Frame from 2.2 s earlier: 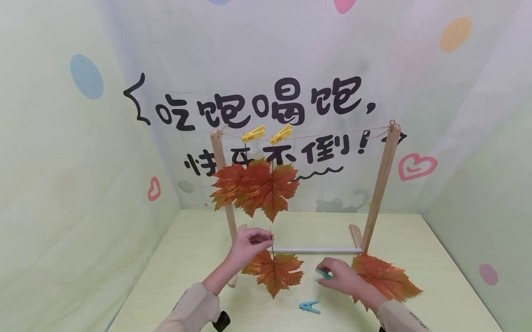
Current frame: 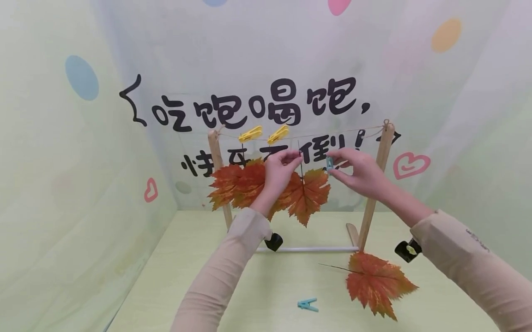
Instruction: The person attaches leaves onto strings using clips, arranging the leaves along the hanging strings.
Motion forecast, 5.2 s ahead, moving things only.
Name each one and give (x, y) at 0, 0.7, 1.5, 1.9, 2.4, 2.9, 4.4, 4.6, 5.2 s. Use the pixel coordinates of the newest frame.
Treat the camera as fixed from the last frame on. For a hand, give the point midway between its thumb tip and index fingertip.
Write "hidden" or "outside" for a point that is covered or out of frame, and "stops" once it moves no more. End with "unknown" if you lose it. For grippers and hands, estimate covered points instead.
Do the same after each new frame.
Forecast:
blue clothespin: (330, 165) (322, 130) (312, 126) (311, 128) (310, 130) stops
right hand: (319, 166) (315, 128) (307, 121) (306, 123) (304, 124) (304, 122) (307, 123) (311, 124) (320, 140)

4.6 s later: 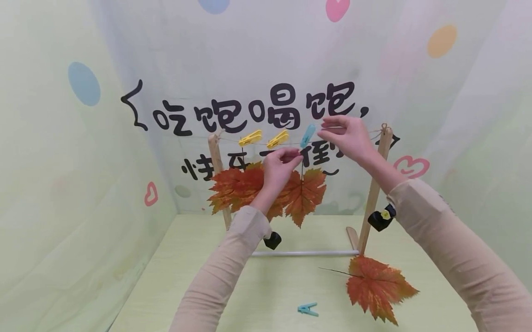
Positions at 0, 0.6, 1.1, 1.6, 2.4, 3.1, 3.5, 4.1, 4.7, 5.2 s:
red-orange maple leaf: (379, 286) (379, 286) (379, 286) (379, 286) (379, 286) (379, 286) (379, 286) (373, 285) (373, 284) (367, 281)
left hand: (292, 154) (293, 162) (298, 176) (300, 191) (307, 215) (322, 239) (324, 250) (323, 265) (324, 273) (320, 261)
right hand: (310, 127) (319, 144) (328, 167) (335, 189) (348, 225) (352, 242) (348, 246) (353, 252) stops

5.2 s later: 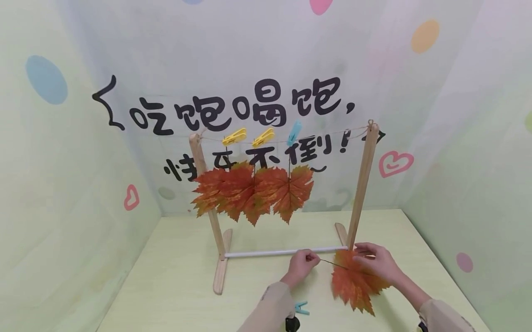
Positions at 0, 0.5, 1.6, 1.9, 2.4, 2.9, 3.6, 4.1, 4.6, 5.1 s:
red-orange maple leaf: (357, 279) (344, 272) (291, 253) (279, 253) (272, 258) (277, 259) (289, 254) (297, 253) (310, 248) (313, 230)
blue clothespin: (301, 308) (301, 308) (301, 308) (301, 308) (298, 308) (305, 310) (325, 298) (332, 258) (340, 224) (350, 202)
left hand: (310, 259) (308, 242) (274, 218) (267, 217) (261, 224) (259, 227) (274, 223) (285, 217) (299, 208) (307, 189)
right hand: (344, 250) (342, 246) (313, 263) (299, 284) (293, 307) (298, 310) (320, 295) (328, 256) (338, 223) (349, 200)

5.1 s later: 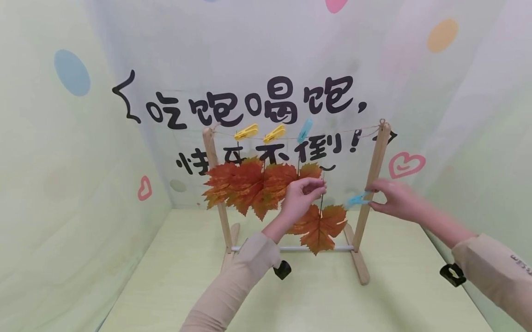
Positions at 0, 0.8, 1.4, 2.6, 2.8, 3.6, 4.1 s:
red-orange maple leaf: (320, 226) (332, 201) (332, 192) (334, 187) stops
blue clothespin: (358, 200) (366, 160) (363, 142) (353, 124) (352, 124) (348, 128) (348, 127)
left hand: (316, 186) (327, 154) (329, 144) stops
right hand: (358, 199) (365, 161) (362, 141) (352, 121) (351, 121) (345, 123) (345, 121)

